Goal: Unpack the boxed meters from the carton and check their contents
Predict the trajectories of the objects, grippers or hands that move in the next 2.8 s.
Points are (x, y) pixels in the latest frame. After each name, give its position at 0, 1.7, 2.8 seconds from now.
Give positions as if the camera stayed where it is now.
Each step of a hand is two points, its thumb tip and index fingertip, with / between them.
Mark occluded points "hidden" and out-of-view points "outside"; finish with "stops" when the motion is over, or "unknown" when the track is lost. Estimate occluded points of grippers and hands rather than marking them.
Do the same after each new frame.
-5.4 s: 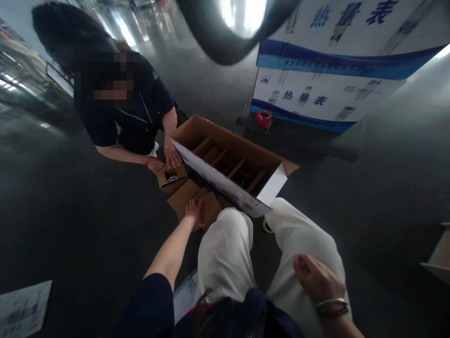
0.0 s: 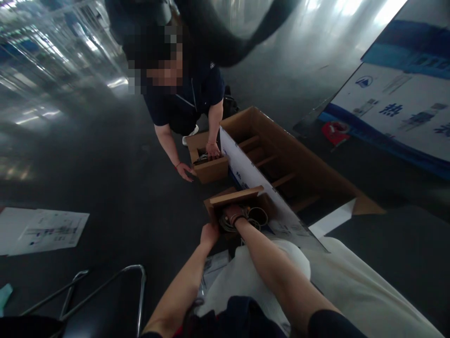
small brown cardboard meter box: (236, 212) (176, 202) (176, 202)
left hand: (216, 225)/(218, 229) (214, 206)/(214, 209) (208, 197)/(208, 199)
right hand: (223, 214)/(223, 212) (245, 178)/(243, 175) (242, 197)/(236, 198)

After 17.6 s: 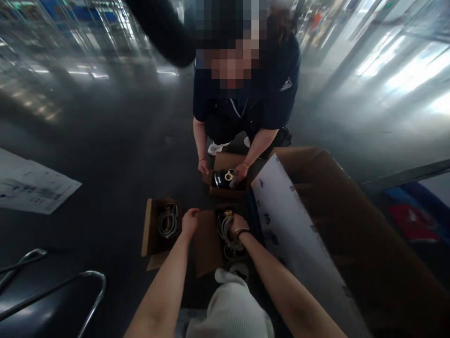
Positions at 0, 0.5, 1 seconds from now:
small brown cardboard meter box: (221, 240) (185, 216) (220, 220)
left hand: (198, 214)/(199, 211) (167, 191)/(164, 187) (344, 279)/(351, 277)
right hand: (230, 224)/(231, 219) (226, 233)/(225, 224) outside

